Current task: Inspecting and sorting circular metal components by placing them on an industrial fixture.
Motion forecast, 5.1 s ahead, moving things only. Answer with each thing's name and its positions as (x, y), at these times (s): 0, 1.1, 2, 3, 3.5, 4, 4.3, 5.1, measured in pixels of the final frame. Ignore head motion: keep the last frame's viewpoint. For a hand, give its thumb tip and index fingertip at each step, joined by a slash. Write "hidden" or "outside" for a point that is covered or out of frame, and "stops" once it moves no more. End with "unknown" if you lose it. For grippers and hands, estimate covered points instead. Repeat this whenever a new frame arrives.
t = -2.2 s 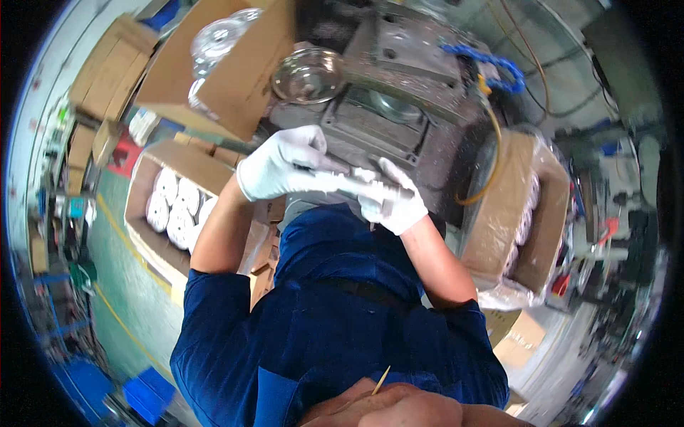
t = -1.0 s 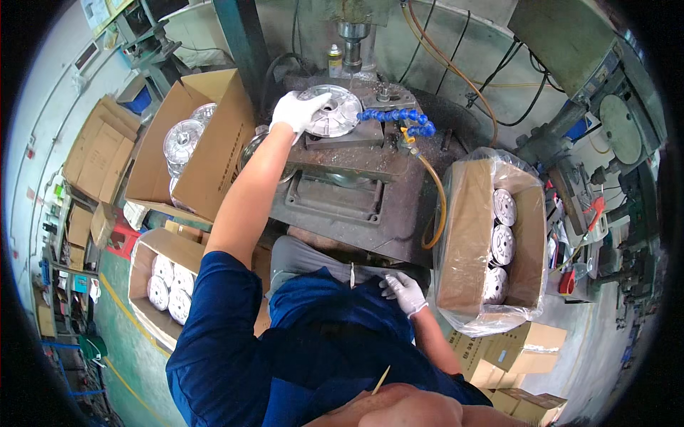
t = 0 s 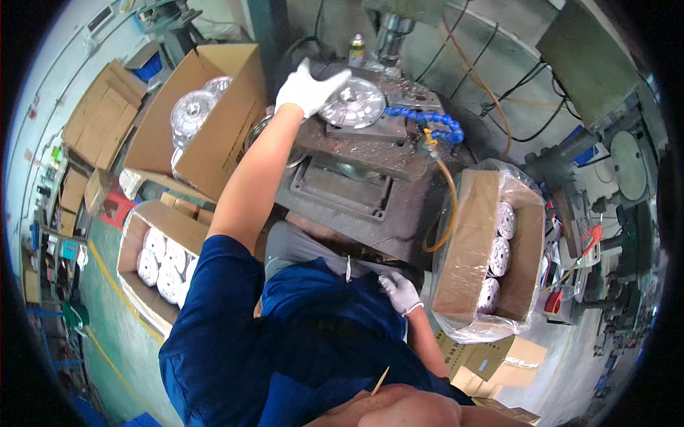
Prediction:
thin long-handled brush: hidden hidden hidden (260, 164) (264, 173) (291, 97) (365, 91) (318, 81)
left hand: (348, 78)/(302, 59) (271, 161)/(262, 159) (295, 151)/(297, 146) (254, 172)/(254, 168) (240, 173)/(246, 174) (271, 112)/(276, 99) (360, 102)/(365, 88) (296, 97)/(300, 80)
right hand: (383, 278)/(384, 276) (389, 287)/(398, 281) (389, 288)/(397, 282) (386, 286)/(391, 280) (388, 288)/(392, 282) (382, 284)/(386, 278) (386, 289)/(391, 283) (387, 287)/(391, 281)

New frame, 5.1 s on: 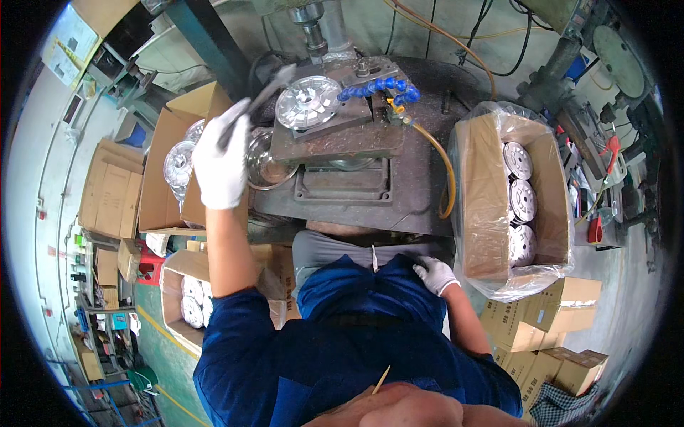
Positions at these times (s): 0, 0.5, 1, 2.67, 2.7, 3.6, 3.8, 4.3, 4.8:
round silver metal disc: (310, 104) (310, 104) (314, 100) (320, 99) (320, 99) (317, 99) (303, 100) (280, 201) (353, 242)
thin long-handled brush: (260, 99) (268, 180) hidden hidden hidden hidden hidden hidden hidden
left hand: (246, 122)/(244, 105) (268, 189)/(266, 180) (297, 85)/(260, 87) (313, 87)/(290, 96) (313, 87)/(290, 96) (308, 80)/(285, 91) (283, 79)/(273, 88) (248, 185)/(254, 183) (304, 200)/(331, 207)
right hand: (415, 266)/(420, 258) (415, 265)/(420, 259) (412, 262)/(417, 253) (394, 245)/(384, 253) (394, 245)/(384, 253) (397, 244)/(387, 251) (398, 244)/(390, 251) (385, 255)/(387, 229) (386, 255)/(391, 235)

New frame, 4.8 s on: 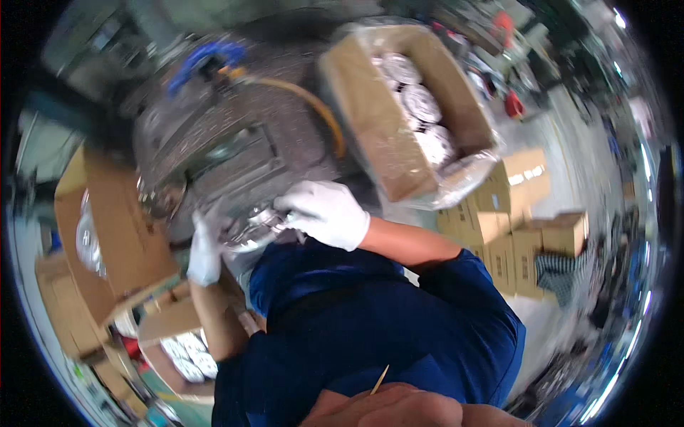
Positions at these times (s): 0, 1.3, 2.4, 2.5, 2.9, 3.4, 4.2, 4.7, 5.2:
round silver metal disc: (254, 227) (419, 101) hidden hidden hidden hidden hidden (420, 102) (420, 102)
round silver metal disc: hidden hidden hidden (189, 370) (189, 370) (188, 367) (145, 352) (230, 226) (213, 204)
left hand: (191, 213)/(224, 203) (222, 252)/(217, 252) (211, 362)/(215, 366) (207, 361)/(212, 364) (192, 382)/(196, 374) (195, 381)/(193, 374) (158, 372)/(152, 362) (201, 260)/(206, 240) (188, 218)/(167, 194)
right hand: (286, 226)/(279, 203) (421, 142)/(421, 127) (353, 214)/(351, 208) (341, 210)/(342, 202) (323, 210)/(321, 202) (327, 214)/(327, 204) (303, 225)/(300, 216) (238, 219)/(239, 262) (248, 184)/(252, 185)

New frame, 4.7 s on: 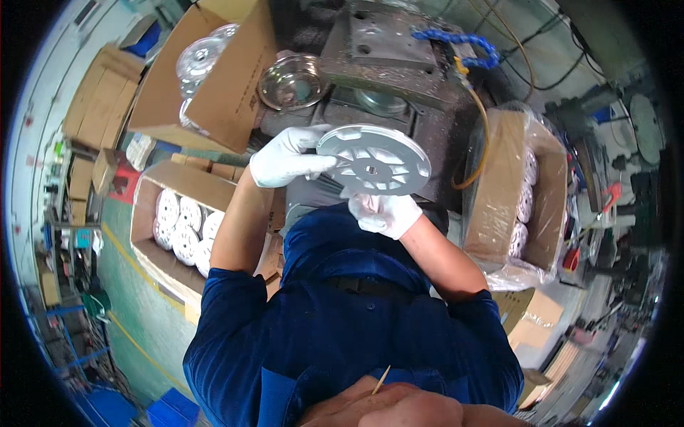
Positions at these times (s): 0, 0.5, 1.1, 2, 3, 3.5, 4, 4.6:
round silver metal disc: (373, 161) (370, 134) (359, 42) (373, 38) (350, 31) (371, 38) stops
left hand: (330, 162)/(344, 153) (361, 124)/(341, 91) (363, 23)/(347, 20) (375, 21)/(340, 31) (355, 15)/(342, 27) (369, 21)/(344, 28) stops
right hand: (379, 163)/(348, 193) (408, 147)/(405, 150) (406, 210)/(403, 214) (403, 222)/(406, 218) (411, 203)/(401, 207) (424, 207)/(411, 210) stops

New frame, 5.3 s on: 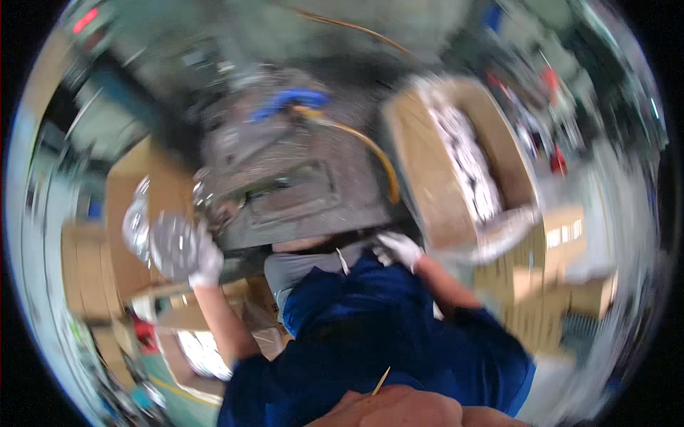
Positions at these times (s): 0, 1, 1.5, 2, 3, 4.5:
round silver metal disc: (174, 246) (451, 125) (431, 123) hidden hidden hidden
round silver metal disc: hidden hidden hidden hidden (195, 337) (275, 213)
left hand: (213, 236)/(206, 218) (236, 253)/(249, 258) (213, 296)/(221, 299) (194, 350)/(201, 349) (190, 353)/(194, 350) (264, 208)/(243, 195)
right hand: (380, 237)/(375, 242) (463, 125)/(466, 128) (441, 127)/(444, 126) (481, 117)/(477, 100) (402, 197)/(402, 185) (312, 210)/(312, 196)

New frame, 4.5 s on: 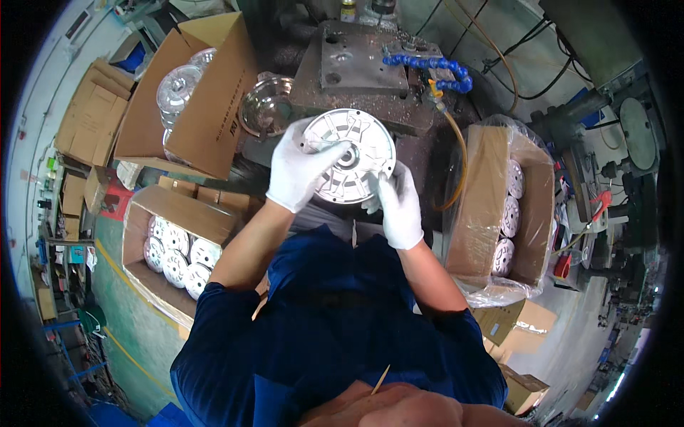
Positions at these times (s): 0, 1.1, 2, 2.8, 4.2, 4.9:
round silver metal disc: (347, 156) (347, 62) (345, 58) (349, 59) (350, 59) (351, 53)
left hand: (344, 145)/(325, 120) (346, 50)/(306, 33) (345, 44)/(327, 50) (345, 45)/(323, 48) (343, 47)/(323, 49) (328, 35)/(318, 42)
right hand: (386, 175)/(388, 162) (384, 238)/(388, 231) (380, 246)/(385, 238) (408, 224)/(395, 228) stops

